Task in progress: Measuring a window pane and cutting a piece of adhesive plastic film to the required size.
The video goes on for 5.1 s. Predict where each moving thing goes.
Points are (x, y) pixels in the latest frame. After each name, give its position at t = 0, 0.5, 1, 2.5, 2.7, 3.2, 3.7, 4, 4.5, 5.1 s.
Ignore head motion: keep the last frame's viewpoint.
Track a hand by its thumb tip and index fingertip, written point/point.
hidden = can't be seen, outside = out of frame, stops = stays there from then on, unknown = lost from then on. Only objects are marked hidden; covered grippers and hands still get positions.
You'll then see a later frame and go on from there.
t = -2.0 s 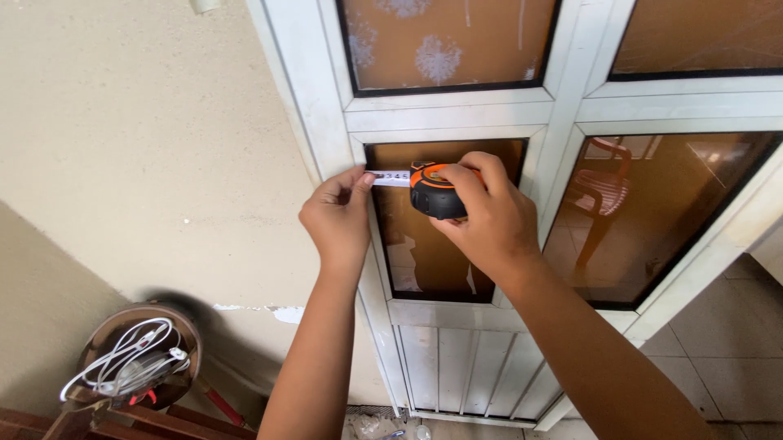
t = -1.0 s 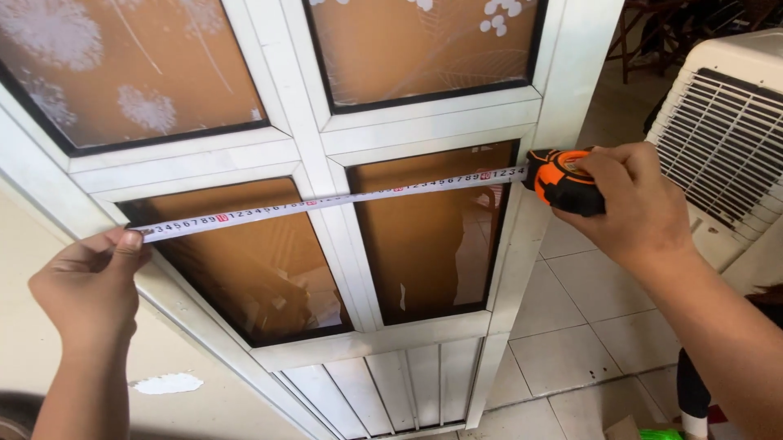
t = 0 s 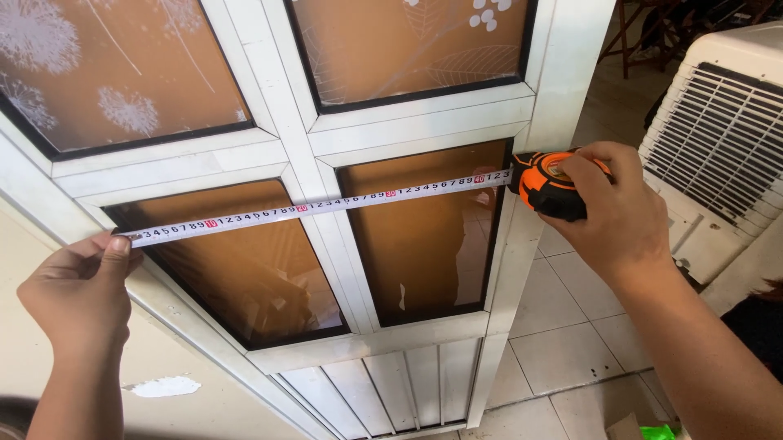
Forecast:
left hand: (121, 235)/(121, 240) (121, 237)/(123, 241) (123, 235)/(125, 243) (124, 235)/(123, 240) (123, 239)/(124, 241) (122, 236)/(122, 241) (121, 237)/(123, 241) (120, 239)/(123, 239) (123, 241)/(126, 242) (127, 240)/(107, 234)
right hand: (548, 206)/(563, 170) (549, 210)/(566, 170) (543, 209)/(561, 171) (537, 199)/(554, 171) (544, 197)/(557, 172) (545, 195)/(561, 172) (545, 188)/(563, 172) (545, 196)/(562, 175) (546, 205)/(564, 172) (550, 206)/(566, 163)

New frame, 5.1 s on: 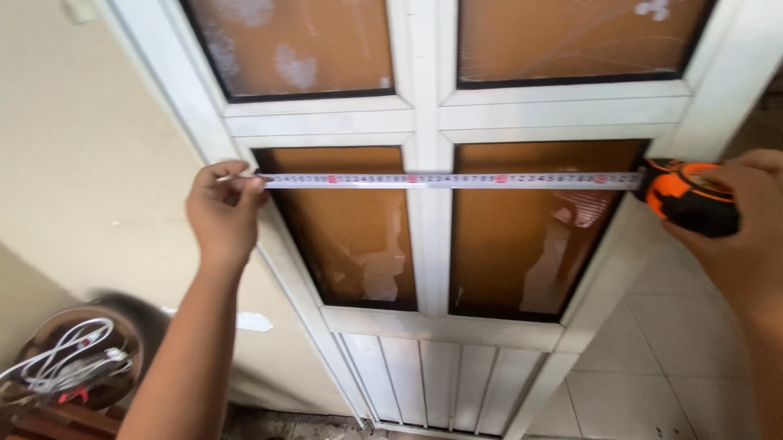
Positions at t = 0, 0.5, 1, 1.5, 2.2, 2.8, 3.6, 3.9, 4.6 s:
orange and black tape measure: (692, 198) (687, 186) (696, 188) (677, 217) (568, 198) (491, 189) (499, 188) stops
left hand: (256, 178)/(243, 169) (268, 172)/(258, 160) (258, 171)/(263, 177) (387, 181)/(394, 188) (410, 174)/(398, 169) (410, 177)/(403, 169) (410, 178)/(407, 171) (413, 184)/(408, 172) (415, 187)/(404, 163)

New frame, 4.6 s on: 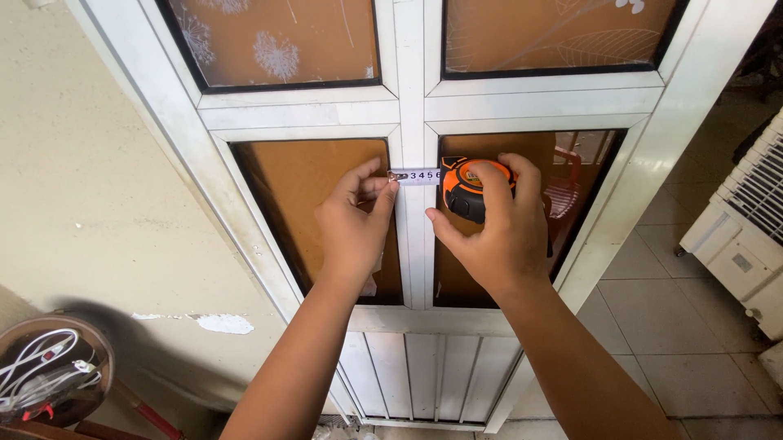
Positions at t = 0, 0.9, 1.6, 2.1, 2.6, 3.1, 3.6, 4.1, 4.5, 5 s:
orange and black tape measure: (475, 188) (473, 210) (379, 421) outside outside outside outside outside outside outside
left hand: (391, 186)/(379, 163) (398, 191)/(394, 195) (356, 424)/(343, 407) outside outside outside outside outside outside outside
right hand: (435, 211)/(473, 167) (448, 222)/(487, 197) (385, 419)/(391, 423) (438, 433)/outside outside outside outside outside outside outside

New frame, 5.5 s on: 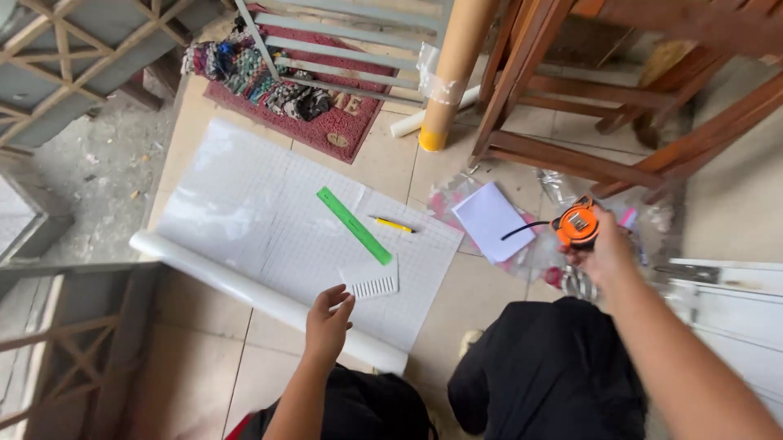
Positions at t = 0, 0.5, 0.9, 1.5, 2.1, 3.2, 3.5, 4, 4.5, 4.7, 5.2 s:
orange and black tape measure: (576, 225) (502, 230) (493, 226) stops
green plastic ruler: (354, 225) (354, 225) (354, 225) (354, 225) (354, 225) (375, 238) (377, 239) (354, 247) (365, 235) (369, 232) (374, 237)
yellow utility knife: (393, 224) (393, 224) (393, 224) (393, 224) (393, 224) (392, 231) (393, 233) (375, 249) (389, 239) (392, 235) (406, 256)
white slotted plastic scraper: (371, 279) (371, 279) (371, 279) (371, 279) (371, 279) (371, 279) (371, 279) (371, 279) (327, 284) (325, 286) (350, 273)
roll of grid-backed adhesive film: (291, 242) (291, 242) (291, 242) (291, 242) (291, 242) (302, 260) (302, 261) (296, 256) stops
left hand: (353, 297)/(344, 289) (372, 268)/(364, 262) (355, 289)/(347, 288) (357, 298)/(345, 293) (362, 310)/(353, 290) (348, 313)/(325, 302) (343, 331)/(320, 342) (322, 323)/(285, 332) (349, 318)/(350, 293) (351, 313)/(345, 297) (365, 299)/(361, 280)
right hand: (593, 203)/(574, 224) (497, 237)/(508, 216) (500, 232)/(499, 212) (426, 202)/(426, 191) (386, 278)/(367, 258) (402, 253)/(403, 241) (402, 257)/(402, 245) (385, 274)/(375, 260) (402, 267)/(389, 251) (399, 257)/(397, 246) (409, 266)/(408, 248)

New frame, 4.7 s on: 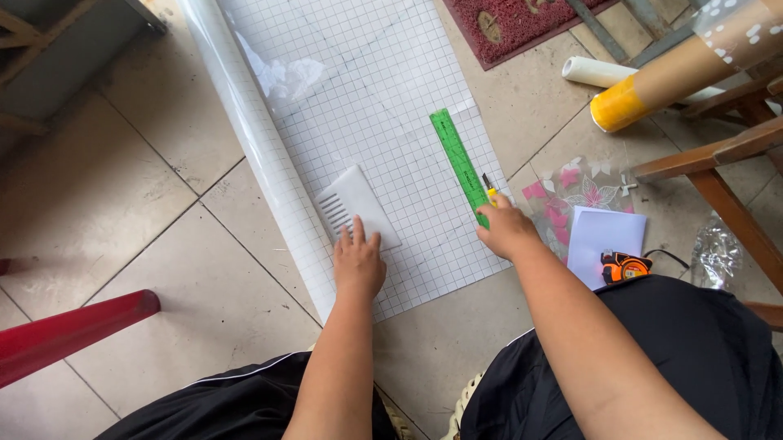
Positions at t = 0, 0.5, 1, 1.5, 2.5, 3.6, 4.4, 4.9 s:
green plastic ruler: (464, 174) (469, 183) (469, 183) (469, 183) (559, 181) (569, 191) stops
yellow utility knife: (493, 196) (500, 234) (491, 235) (495, 225) (556, 221) (591, 228) stops
white slotted plastic scraper: (355, 209) (397, 212) (370, 218) (367, 220) (377, 211) (389, 217) stops
left hand: (373, 264)/(376, 238) (401, 256)/(409, 229) (394, 266)/(377, 227) (386, 264)/(373, 230) (401, 252)/(384, 222) (419, 293)/(402, 262) (432, 293)/(417, 265) (412, 299)/(398, 273)
right hand: (479, 230)/(479, 215) (490, 249)/(496, 225) (504, 217)/(538, 210) (483, 237)/(506, 224) (547, 234)/(554, 232) (565, 286)/(551, 252) (577, 245)/(578, 232) (559, 234)/(571, 233)

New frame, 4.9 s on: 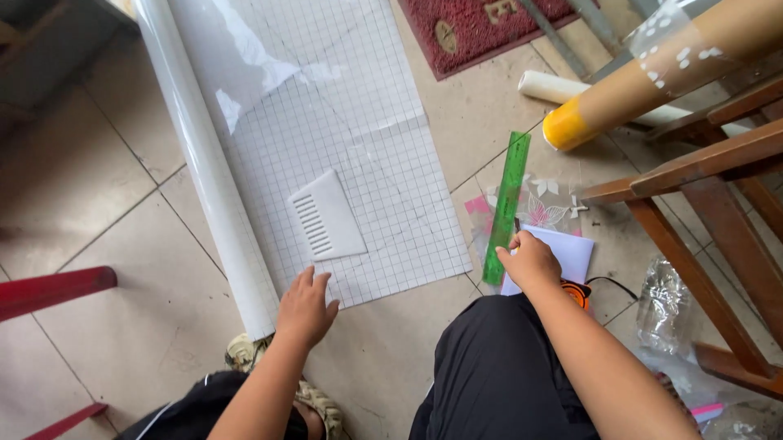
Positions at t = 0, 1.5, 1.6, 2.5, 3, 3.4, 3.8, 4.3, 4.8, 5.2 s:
yellow utility knife: (516, 238) (516, 238) (516, 238) (516, 238) (516, 238) (521, 233) (542, 228) (542, 238) (514, 207) (448, 212)
left hand: (334, 303)/(327, 276) (206, 343)/(220, 303) (159, 356)/(174, 312) unknown
right hand: (495, 253)/(511, 253) (559, 308)/(569, 311) (578, 331)/(588, 341) (645, 379)/(649, 385) (488, 253)/(516, 245) (501, 250)/(533, 237) (490, 248)/(528, 236) (530, 237)/(553, 235) (513, 228)/(527, 219) (439, 227)/(466, 208)

